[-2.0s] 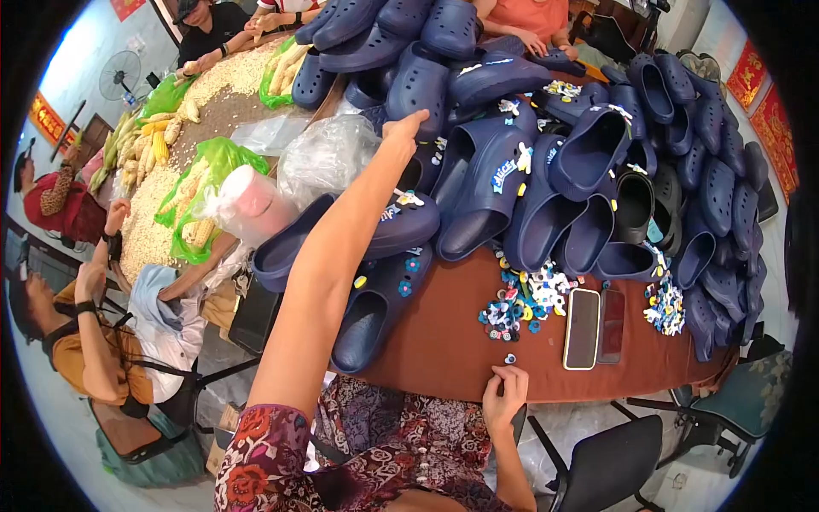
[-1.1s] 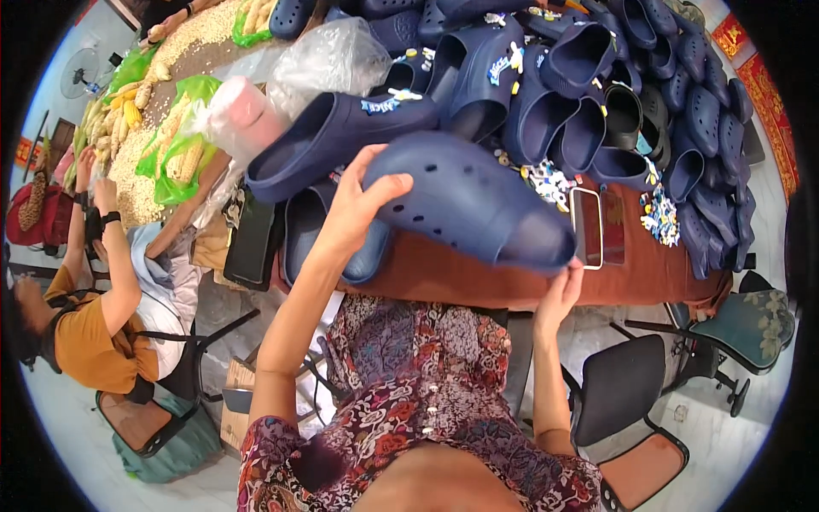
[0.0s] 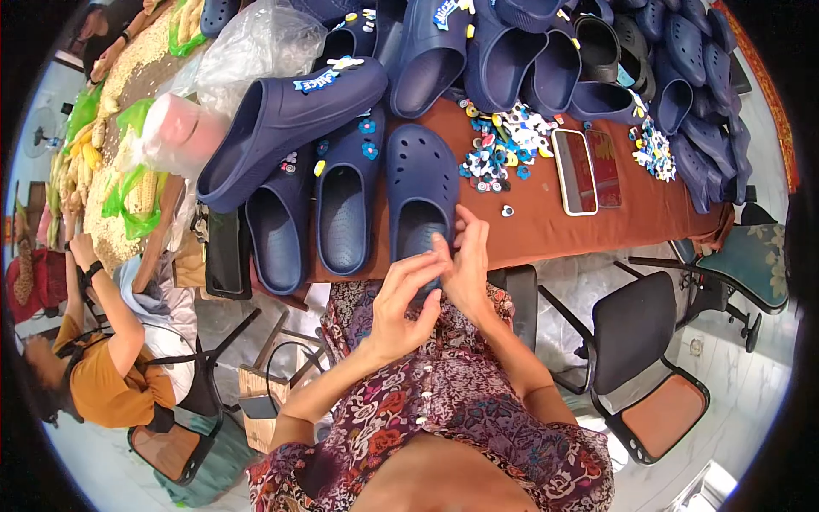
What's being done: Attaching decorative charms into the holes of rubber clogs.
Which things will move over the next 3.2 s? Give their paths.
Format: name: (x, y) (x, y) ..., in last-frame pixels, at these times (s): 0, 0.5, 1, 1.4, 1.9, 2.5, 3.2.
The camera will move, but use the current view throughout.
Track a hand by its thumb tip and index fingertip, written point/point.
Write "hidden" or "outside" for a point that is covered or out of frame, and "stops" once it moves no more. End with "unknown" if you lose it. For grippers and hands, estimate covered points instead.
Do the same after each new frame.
navy rubber clog: (422, 205) (417, 197) (416, 200) (416, 200) (416, 196) (413, 212) (416, 231)
left hand: (435, 292)/(442, 264) (432, 255)/(423, 222) (432, 253)/(425, 224) (428, 235)/(418, 205) (425, 207)/(422, 185) (422, 223)/(418, 210) (408, 241)/(418, 230)
right hand: (439, 238)/(462, 209) (516, 158)/(527, 137) (481, 118)/(507, 96) (484, 141)/(500, 125) (527, 149)/(522, 138) (502, 146)/(502, 137) (487, 170)/(480, 165)

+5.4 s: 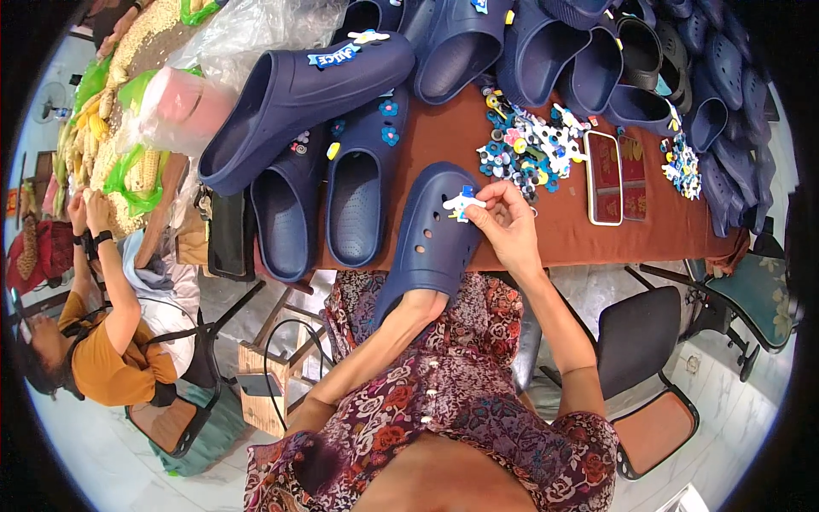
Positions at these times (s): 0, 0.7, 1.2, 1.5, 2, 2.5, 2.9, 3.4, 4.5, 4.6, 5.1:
white and blue cartoon charm: (462, 202) (454, 195) stops
small pale heart charm: (531, 212) (531, 212) (531, 212) (531, 212) (531, 212) (530, 212) (517, 218) (467, 256) (453, 264) stops
left hand: (428, 229)/(452, 217) (420, 225)/(443, 210) (420, 226)/(442, 209) (420, 224)/(442, 210) (416, 224)/(435, 208) (414, 224)/(436, 214) (417, 239)/(432, 226) (432, 263)/(442, 245) (428, 277)/(442, 279) (431, 274)/(447, 269) (428, 221)/(445, 209)
right hand: (466, 211)/(477, 198) (447, 211)/(470, 202) (445, 206)/(469, 202) (453, 216)/(476, 184) (446, 205)/(464, 181) (529, 224)/(538, 211) (520, 220)/(523, 214) (472, 255)/(465, 247) (457, 262)/(459, 259) (458, 262)/(460, 259) (457, 206)/(473, 180)

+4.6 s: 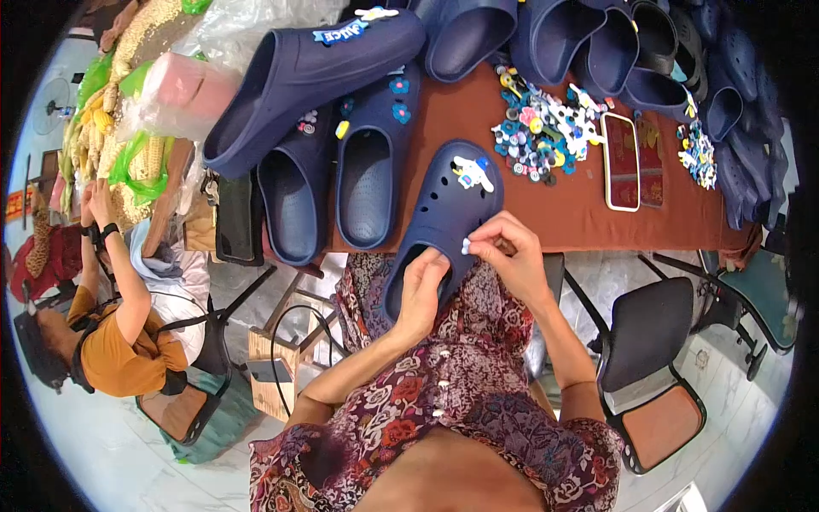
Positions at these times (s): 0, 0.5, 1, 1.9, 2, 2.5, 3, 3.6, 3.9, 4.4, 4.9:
navy rubber clog: (445, 225) (445, 224) (443, 221) (450, 219) (449, 218) (440, 226) (433, 232) (433, 236) (430, 234) (435, 248) (445, 247)
white and blue cartoon charm: (472, 172) (469, 170) (461, 164) (466, 167) (462, 166) (495, 171) hidden hidden hidden hidden hidden
round yellow charm: hidden hidden hidden (537, 124) (537, 127) (488, 205) (491, 212) (493, 219) (486, 216) (494, 231) (487, 220)
left hand: (444, 257)/(460, 251) (441, 201)/(459, 190) (437, 200)/(454, 187) (401, 233)/(439, 210) (405, 221)/(441, 200) (438, 231)/(455, 209) (476, 257)/(474, 231) (483, 269)/(484, 241) (471, 261)/(470, 228) (480, 274)/(481, 242) (457, 247)/(477, 230)
right hand: (472, 245)/(474, 242) (471, 186)/(487, 159) (467, 177)/(482, 155) (537, 134)/(543, 118) (538, 137)/(544, 123) (491, 218)/(490, 192) (494, 228)/(489, 203) (496, 234)/(497, 212) (497, 226)/(493, 204) (502, 229)/(499, 218) (502, 222)/(496, 204)

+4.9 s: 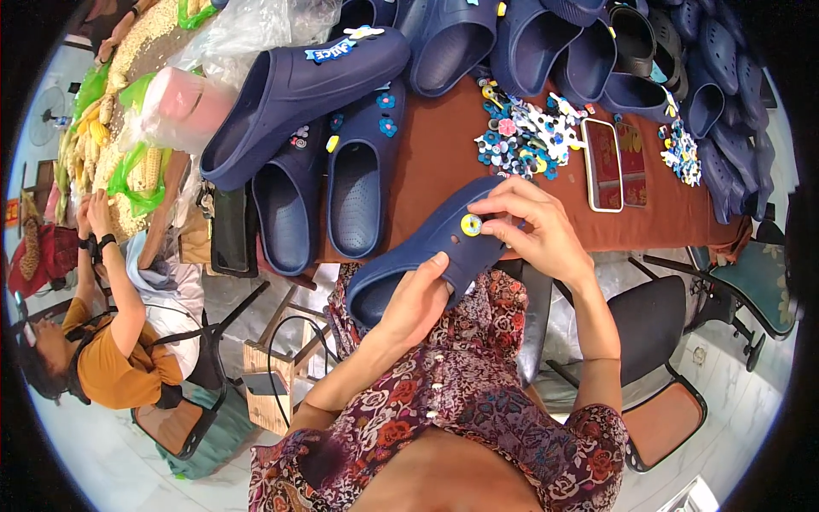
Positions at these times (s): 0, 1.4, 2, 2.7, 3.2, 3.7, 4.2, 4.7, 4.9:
navy rubber clog: (433, 253) (431, 222) (446, 152) (518, 39) outside stops
white and blue cartoon charm: hidden hidden (455, 93) outside hidden hidden hidden hidden hidden
small pale heart charm: hidden (468, 255) (465, 190) (545, 37) hidden hidden hidden hidden hidden
round yellow charm: (471, 225) (445, 192) (403, 126) outside outside stops
left hand: (443, 252)/(462, 237) (421, 225)/(445, 201) (384, 170)/(425, 140) (437, 222)/(448, 175) (409, 247)/(413, 221) (410, 251)/(415, 227) (434, 241)/(442, 218) (441, 237)/(450, 220) (441, 239)/(451, 223)
right hand: (486, 226)/(479, 209) (463, 206)/(461, 181) (456, 269)/(479, 226) (505, 162)/(518, 136) outside outside outside outside outside

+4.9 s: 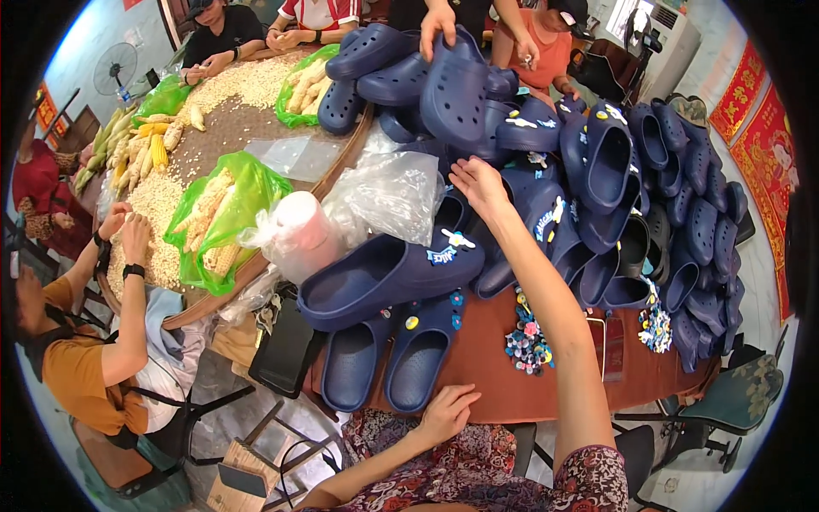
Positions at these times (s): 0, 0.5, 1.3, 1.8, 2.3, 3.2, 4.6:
navy rubber clog: (454, 92) (487, 134) (540, 416) (500, 390) (478, 377) (502, 379) (497, 386)
left hand: (465, 405)/(477, 394) (465, 407)/(476, 396) (413, 395)/(449, 391) (446, 434)/(446, 426) (444, 428)/(443, 425) (481, 428)/(476, 394) (473, 384)/(480, 360)
right hand: (466, 163)/(463, 156) (491, 156)/(477, 156) (579, 380)/(559, 355) (478, 317)/(488, 300) (552, 349)/(552, 341) (551, 327)/(558, 321) (503, 349)/(501, 339)

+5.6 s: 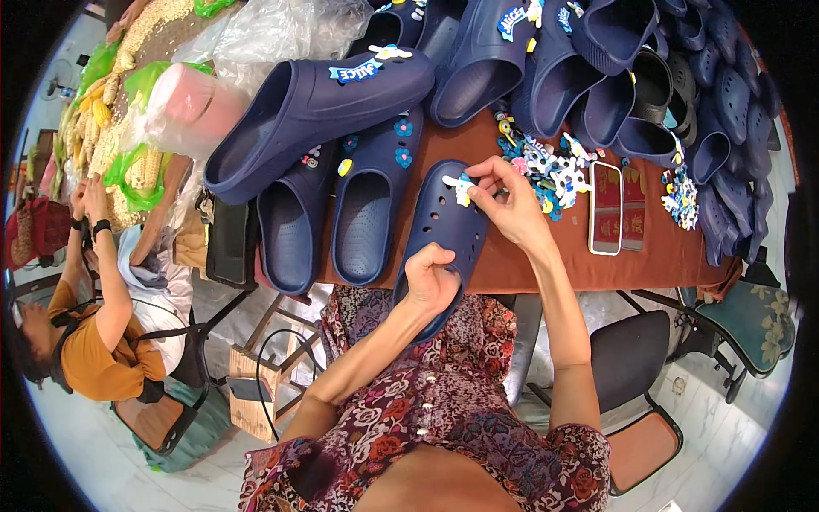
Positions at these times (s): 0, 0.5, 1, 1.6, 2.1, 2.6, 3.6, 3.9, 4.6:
pink flower charm: (518, 165) (518, 165) (518, 165) (518, 165) (518, 166) (521, 171) (475, 245) stops
left hand: (445, 253)/(457, 218) (444, 242)/(457, 209) (440, 236)/(451, 210) (441, 236)/(449, 210) (437, 228)/(450, 212) (464, 257)/(462, 239) (464, 264)/(466, 251) (463, 262)/(467, 248) (467, 269)/(471, 256)
right hand: (470, 192)/(472, 177) (472, 197)/(470, 174) (462, 202)/(478, 188) (461, 200)/(479, 191) (524, 179)/(528, 167) (518, 178)/(530, 167) (474, 257)/(477, 235) (480, 256)/(478, 236) (475, 247)/(478, 240)

